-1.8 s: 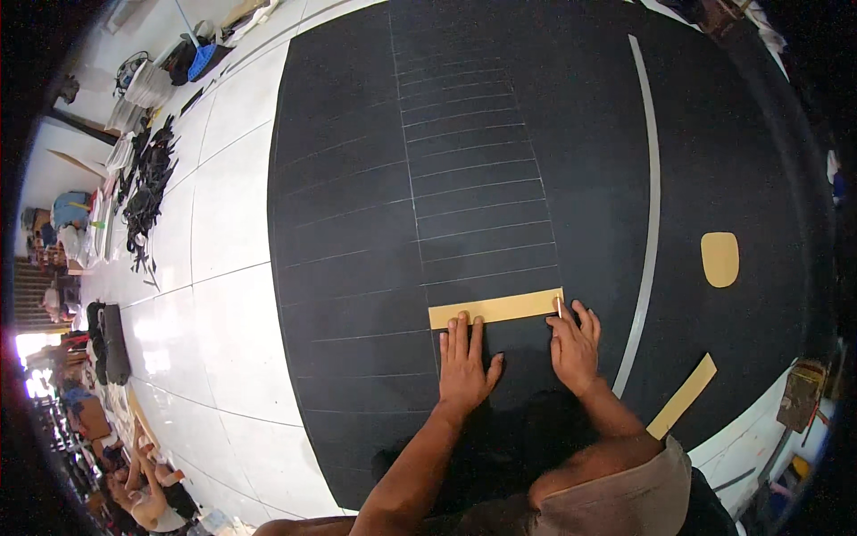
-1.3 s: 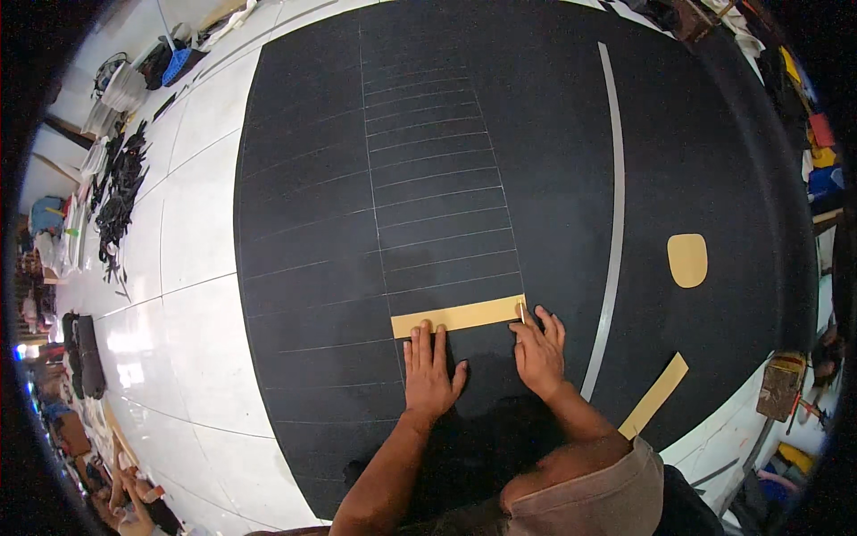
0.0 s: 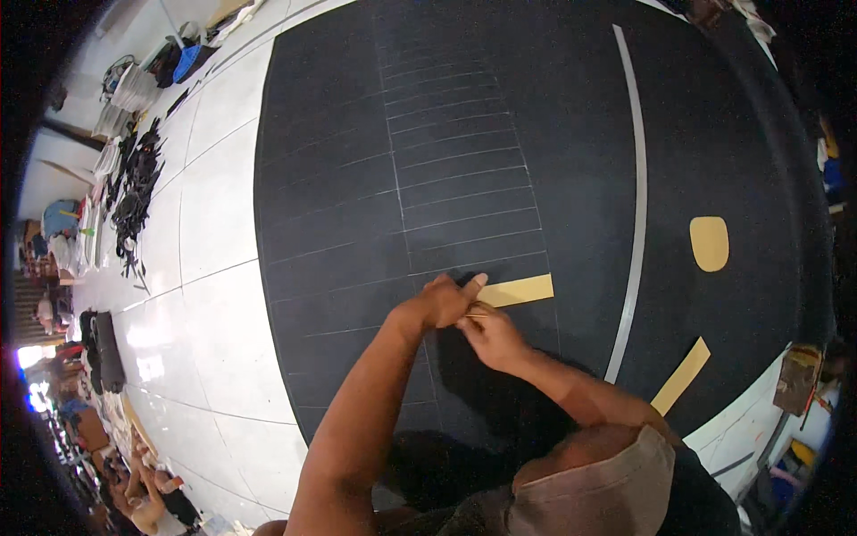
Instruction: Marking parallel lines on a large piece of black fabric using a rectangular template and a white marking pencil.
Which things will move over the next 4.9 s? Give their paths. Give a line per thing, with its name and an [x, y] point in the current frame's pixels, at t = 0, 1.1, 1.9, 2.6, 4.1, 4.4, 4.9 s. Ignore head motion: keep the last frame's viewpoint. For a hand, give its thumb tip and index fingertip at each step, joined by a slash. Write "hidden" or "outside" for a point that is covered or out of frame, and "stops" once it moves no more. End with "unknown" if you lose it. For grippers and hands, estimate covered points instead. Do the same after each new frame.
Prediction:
tan rectangular cardboard template: [487, 295] [490, 295] [488, 297] [486, 297] [494, 318] stops
thin marking pencil: [477, 315] hidden [566, 297] hidden [584, 304] stops
left hand: [484, 275]/[457, 296] [485, 277]/[469, 300] [484, 275]/[456, 297] [480, 277]/[459, 297] [499, 357]/[475, 324] unknown
right hand: [462, 319]/[456, 311] [458, 324]/[459, 315] [565, 302]/[564, 294] [476, 321]/[471, 313] [562, 307]/[578, 293] [557, 311]/[574, 296] [555, 311]/[573, 295]

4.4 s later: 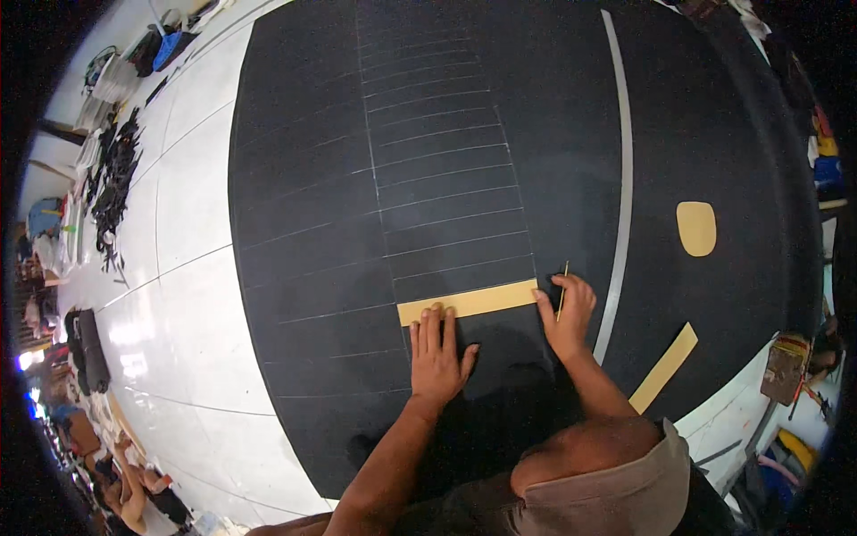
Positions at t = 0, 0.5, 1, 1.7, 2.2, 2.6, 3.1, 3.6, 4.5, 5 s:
thin marking pencil: [562, 291] [563, 290] [566, 290] [568, 290] [560, 291] [505, 310] [431, 351] [428, 329] [559, 302] [552, 310]
right hand: [539, 293]/[556, 277] [537, 293]/[556, 276] [543, 290]/[559, 278] [545, 291]/[561, 277] [537, 293]/[555, 277] [508, 315]/[505, 302] [437, 345]/[431, 335] [419, 336]/[414, 323] [549, 306]/[551, 299] [478, 328]/[476, 317]

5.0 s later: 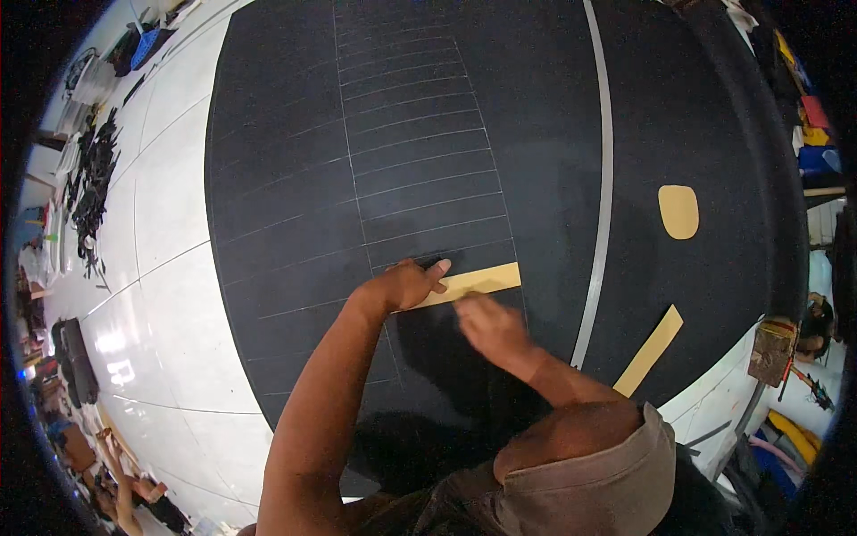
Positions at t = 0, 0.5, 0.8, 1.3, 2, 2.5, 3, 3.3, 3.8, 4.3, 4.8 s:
tan rectangular cardboard template: [451, 288] [456, 285] [421, 307] [442, 317] [456, 311] stops
left hand: [450, 264]/[437, 288] [452, 320]/[441, 297] [443, 340]/[429, 315] [469, 348]/[446, 310] [484, 358]/[459, 318] [480, 357]/[456, 318] unknown
right hand: [462, 315]/[460, 303] [531, 298]/[520, 298] [536, 296]/[522, 287] [512, 319]/[523, 307] [520, 297]/[532, 299] stops

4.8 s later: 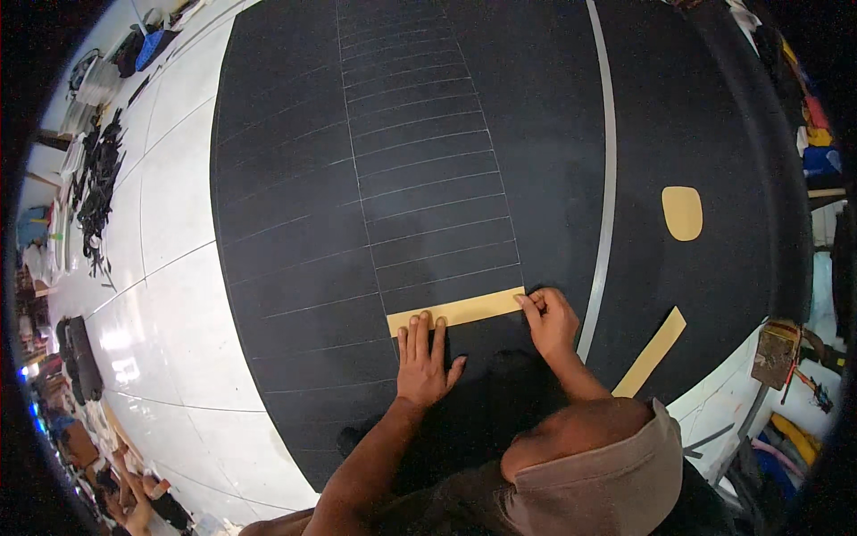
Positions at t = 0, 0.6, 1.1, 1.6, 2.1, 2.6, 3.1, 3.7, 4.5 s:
tan rectangular cardboard template: [457, 312] [458, 311] [457, 310] [458, 310] [460, 310] [461, 310] [456, 311] [460, 309] [439, 287]
thin marking pencil: hidden hidden [434, 338] [474, 327] [511, 316] [543, 308] hidden hidden hidden
left hand: [460, 358]/[439, 320] [462, 345]/[453, 315] [460, 309]/[451, 302] [460, 301]/[451, 304] [461, 294]/[446, 312] [463, 292]/[445, 312] [457, 294]/[446, 314] [458, 335]/[451, 318] [477, 323]/[447, 314]
right hand: [520, 298]/[534, 301] [525, 292]/[535, 298] [428, 343]/[425, 334] [407, 349]/[401, 338] [511, 323]/[507, 316] [541, 311]/[540, 305] [481, 330]/[477, 320] [508, 322]/[499, 314] [467, 285]/[460, 277]

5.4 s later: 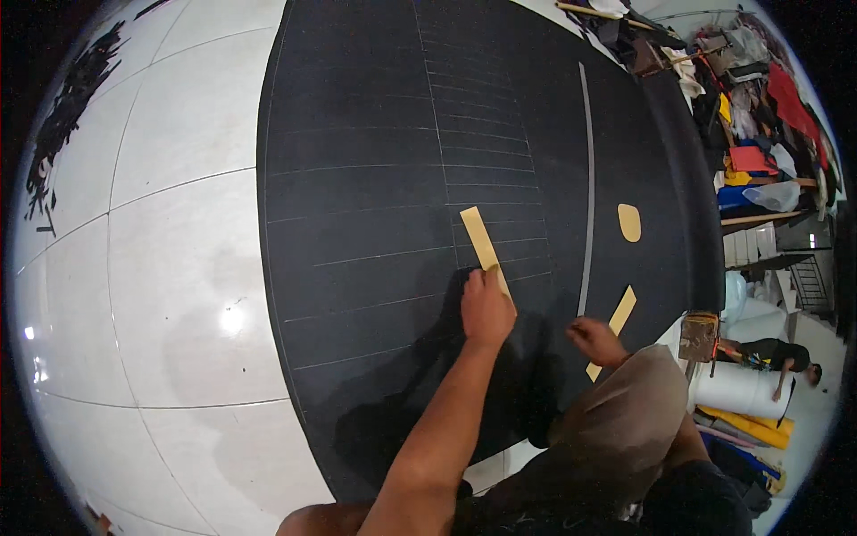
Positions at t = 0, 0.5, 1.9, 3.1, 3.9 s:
tan rectangular cardboard template: [487, 259] [459, 271] [484, 291] stops
left hand: [501, 289]/[490, 267] [484, 304]/[473, 274] [493, 332]/[483, 300] [472, 327]/[460, 303] [428, 313]/[427, 301]
right hand: [570, 332]/[570, 326] [529, 330]/[525, 323] [529, 287]/[533, 291] stops

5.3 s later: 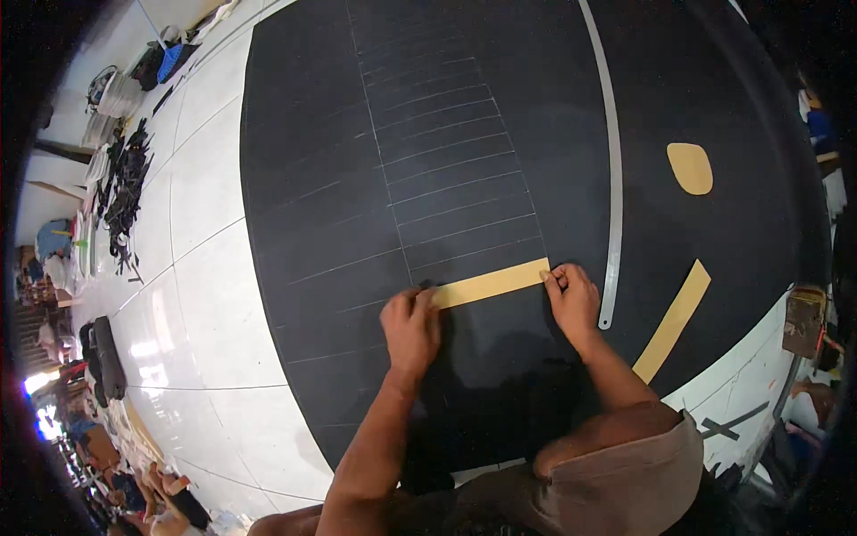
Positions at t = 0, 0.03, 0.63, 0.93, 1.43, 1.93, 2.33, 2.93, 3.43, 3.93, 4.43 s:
tan rectangular cardboard template: [482, 285] [482, 285] [486, 283] [490, 284] [490, 283] [489, 283] [490, 283] [487, 283] [463, 315] [484, 307] [488, 306]
thin marking pencil: hidden hidden [502, 323] [454, 314] [512, 297] [564, 281] [567, 279] [528, 307] hidden hidden hidden
left hand: [436, 308]/[433, 291] [446, 308]/[444, 290] [475, 290]/[469, 291] [482, 286]/[477, 288] [488, 286]/[480, 287] [482, 271]/[473, 285] [485, 273]/[472, 288] [477, 315]/[472, 292] [500, 339]/[475, 312] [493, 354]/[479, 318] [498, 356]/[481, 318]
right hand: [546, 273]/[554, 277] [546, 273]/[554, 277] [508, 314]/[503, 314] [445, 318]/[443, 309] [443, 319]/[442, 311] [561, 281]/[561, 277] [566, 280]/[566, 276] [533, 299]/[524, 295] [521, 335]/[520, 318] [548, 297]/[558, 297] [553, 288]/[562, 294]

